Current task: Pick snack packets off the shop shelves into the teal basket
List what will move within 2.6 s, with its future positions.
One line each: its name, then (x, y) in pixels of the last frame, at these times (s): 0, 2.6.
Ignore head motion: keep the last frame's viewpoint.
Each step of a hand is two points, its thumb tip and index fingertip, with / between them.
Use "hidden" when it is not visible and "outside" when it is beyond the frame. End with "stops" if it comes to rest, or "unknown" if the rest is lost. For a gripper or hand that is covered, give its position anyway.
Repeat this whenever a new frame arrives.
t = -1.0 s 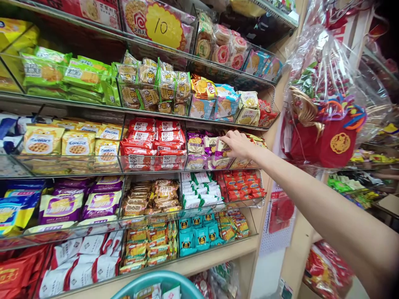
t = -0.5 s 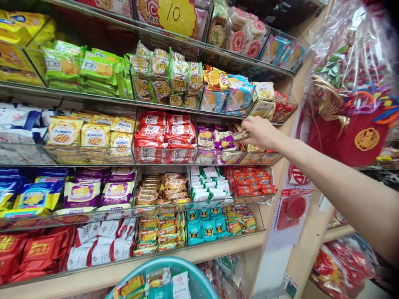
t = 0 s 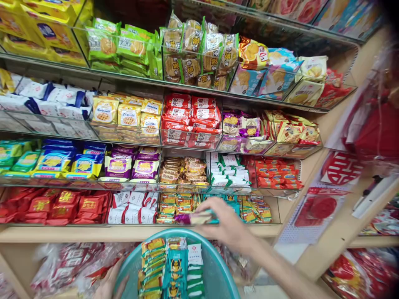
right hand: (197, 225)/(199, 215) (187, 248)/(183, 247)

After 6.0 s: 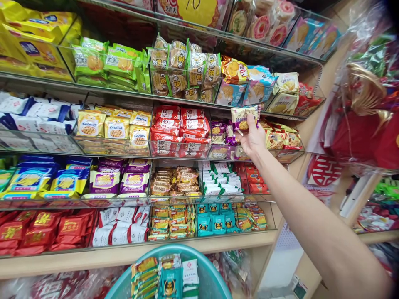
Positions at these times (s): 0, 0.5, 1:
purple and cream snack packet: (244, 117) (188, 270) outside
right hand: (249, 113)/(248, 120) (195, 259)/(190, 258) outside

